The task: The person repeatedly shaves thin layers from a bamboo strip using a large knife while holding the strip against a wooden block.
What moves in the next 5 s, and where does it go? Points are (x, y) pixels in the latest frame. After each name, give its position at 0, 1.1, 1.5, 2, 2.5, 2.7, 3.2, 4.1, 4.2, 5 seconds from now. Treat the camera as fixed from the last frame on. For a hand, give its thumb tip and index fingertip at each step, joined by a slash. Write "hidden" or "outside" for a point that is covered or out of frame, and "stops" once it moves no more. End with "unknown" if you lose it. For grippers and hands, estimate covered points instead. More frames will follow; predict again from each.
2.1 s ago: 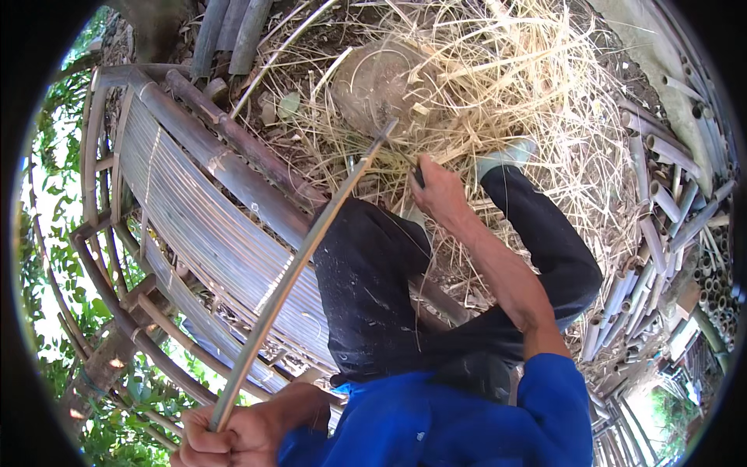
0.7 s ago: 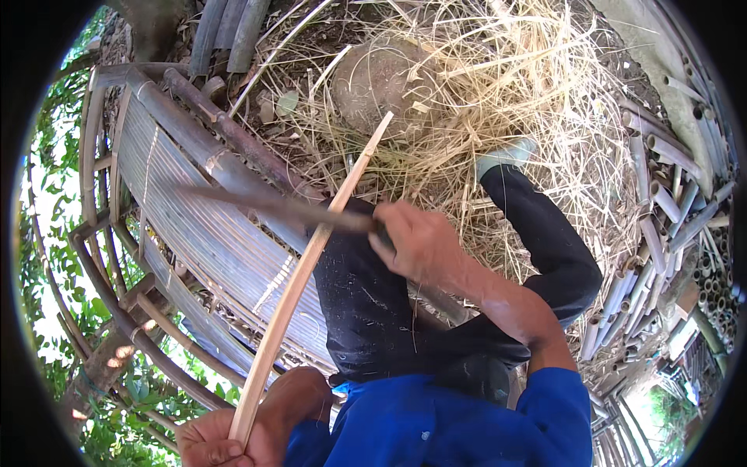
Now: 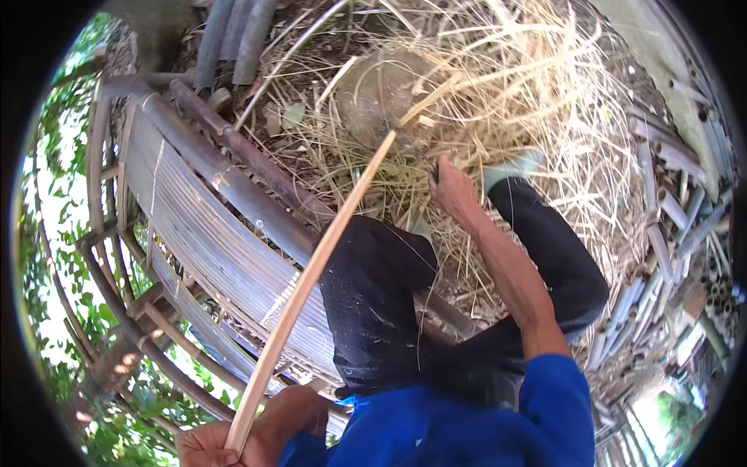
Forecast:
large knife: (403, 132) (365, 149) (402, 151) (432, 347) (359, 450) (344, 446) (241, 433) (250, 419) stops
long bamboo strip: (301, 292) (300, 276) (236, 374) outside (212, 459) (212, 421) (233, 420) (234, 423) stops
left hand: outside outside outside outside (198, 450)/(194, 443) (218, 419)/(214, 410) (263, 425)/(256, 425) (254, 430)/(253, 420) stops
right hand: (427, 167)/(440, 165) (404, 187)/(417, 183) (423, 180)/(440, 174) (425, 381)/(442, 376) (372, 449)/(388, 444) (368, 449)/(384, 445) (286, 456)/(287, 452) (289, 443)/(290, 437) stops

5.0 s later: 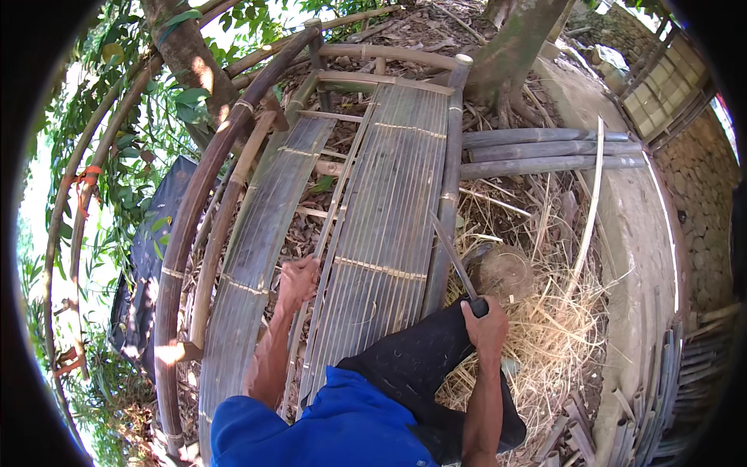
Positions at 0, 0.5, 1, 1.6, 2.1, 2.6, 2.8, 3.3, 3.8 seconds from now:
large knife: (458, 264) (453, 267) (512, 299) (564, 313) (597, 345) (593, 342) (596, 332) (615, 375) (653, 337)
long bamboo strip: hidden hidden (270, 270) (451, 200) (601, 229) (688, 255) (692, 289) (673, 387) (666, 384)
left hand: (315, 263)/(313, 260) (307, 256)/(305, 256) (276, 293)/(262, 281) (520, 136)/(498, 168) unknown
right hand: (465, 305)/(480, 301) (463, 303)/(478, 299) (504, 319)/(512, 317) (540, 365)/(542, 365) (572, 374)/(577, 371) (571, 369)/(576, 367) (573, 366)/(581, 362) (611, 374)/(624, 363) (616, 383)/(629, 374)

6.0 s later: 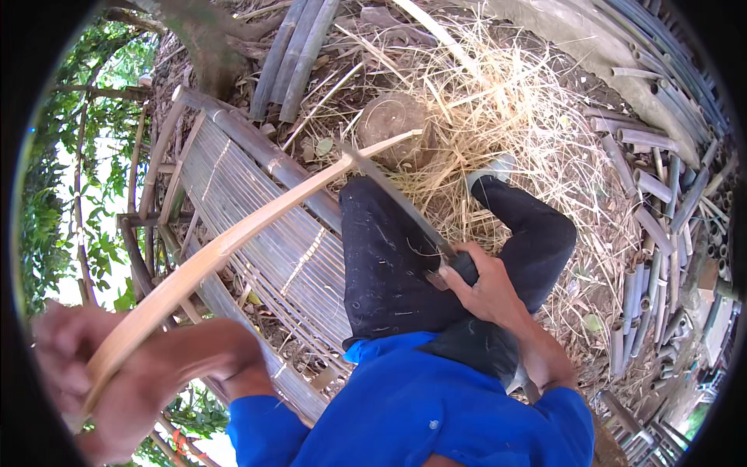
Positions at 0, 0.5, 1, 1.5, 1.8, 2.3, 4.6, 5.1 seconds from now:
large knife: (411, 212) (346, 130) (367, 126) (335, 130) (423, 125) (404, 117) (368, 96) (369, 100)
long bamboo strip: (210, 257) (306, 177) (355, 143) (358, 119) (357, 101) (322, 111) hidden hidden
right hand: (445, 270)/(456, 252) (392, 188)/(405, 163) (414, 175)/(430, 164) (403, 168)/(413, 155) (437, 150)/(447, 145) (417, 135)/(428, 133) (383, 114)/(392, 109) (387, 115)/(396, 111)

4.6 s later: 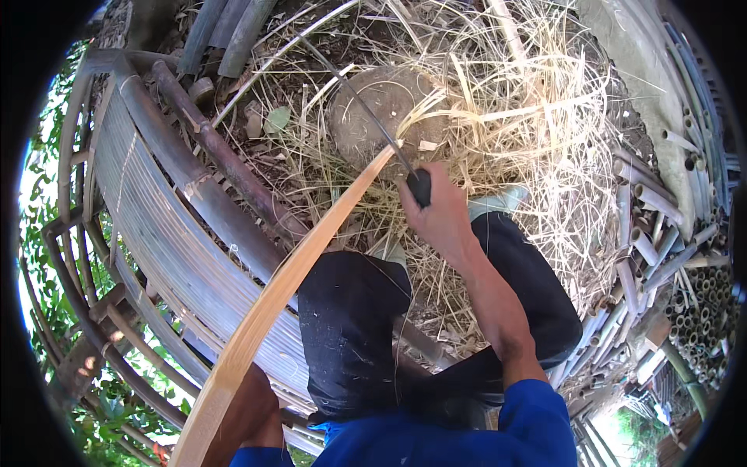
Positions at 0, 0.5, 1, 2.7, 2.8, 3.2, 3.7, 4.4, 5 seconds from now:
large knife: (371, 117) (374, 132) (425, 219) outside outside (362, 394) (462, 221) outside outside
right hand: (400, 180)/(422, 167) (411, 189)/(430, 178) (443, 294)/(459, 273) outside outside (440, 406)/(450, 401) (475, 272)/(485, 263) outside outside

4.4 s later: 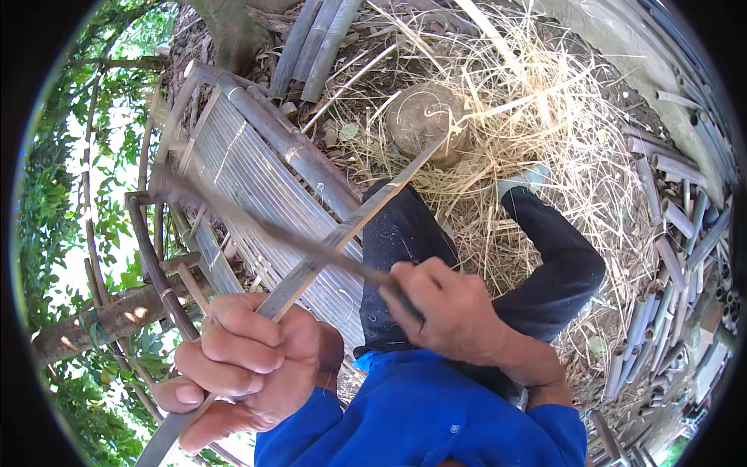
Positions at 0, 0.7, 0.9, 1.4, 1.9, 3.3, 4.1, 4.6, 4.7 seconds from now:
large knife: (298, 243) (368, 198) (324, 204) (450, 143) (467, 140) (451, 129) (386, 170) (398, 146) (425, 138)
long bamboo strip: (303, 274) (339, 252) (348, 235) (359, 183) (314, 181) (308, 158) (339, 222) (349, 190) (351, 176)
left hand: (195, 452)/(185, 400) (216, 446)/(224, 389) (197, 440)/(216, 385) (177, 349)/(217, 298) (106, 346)/(110, 278) (124, 249)/(133, 236) (199, 429)/(217, 355) (194, 375)/(221, 312) (176, 358)/(212, 300)
right hand: (395, 288)/(403, 270) (424, 237)/(436, 232) (431, 228)/(443, 224) (466, 172)/(469, 164) (479, 182)/(487, 175) (466, 171)/(470, 163) (432, 223)/(433, 211) (450, 187)/(454, 181) (452, 176)/(457, 169)

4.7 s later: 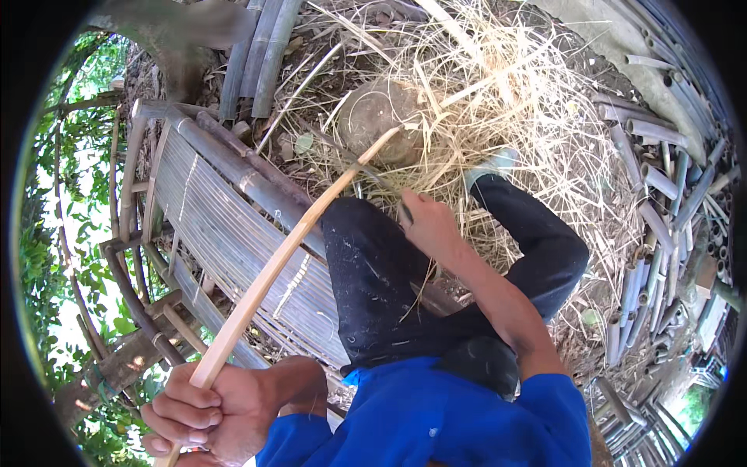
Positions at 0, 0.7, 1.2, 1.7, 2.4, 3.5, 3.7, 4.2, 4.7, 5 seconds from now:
large knife: (364, 170) (406, 183) (490, 258) (570, 282) (373, 355) (374, 355) (494, 223) (498, 163) (376, 356) (436, 267)
long bamboo strip: (263, 283) hidden (200, 83) (106, 396) (389, 323) (402, 300) (395, 319) (390, 315) (395, 293) (385, 307)
right hand: (401, 208)/(405, 200) (422, 232)/(429, 219) (475, 266)/(488, 256) (534, 359)/(528, 359) (421, 385)/(469, 351) (407, 373)/(441, 349) (505, 266)/(540, 255) (542, 211)/(554, 206) (405, 371)/(439, 343) (466, 294)/(496, 268)

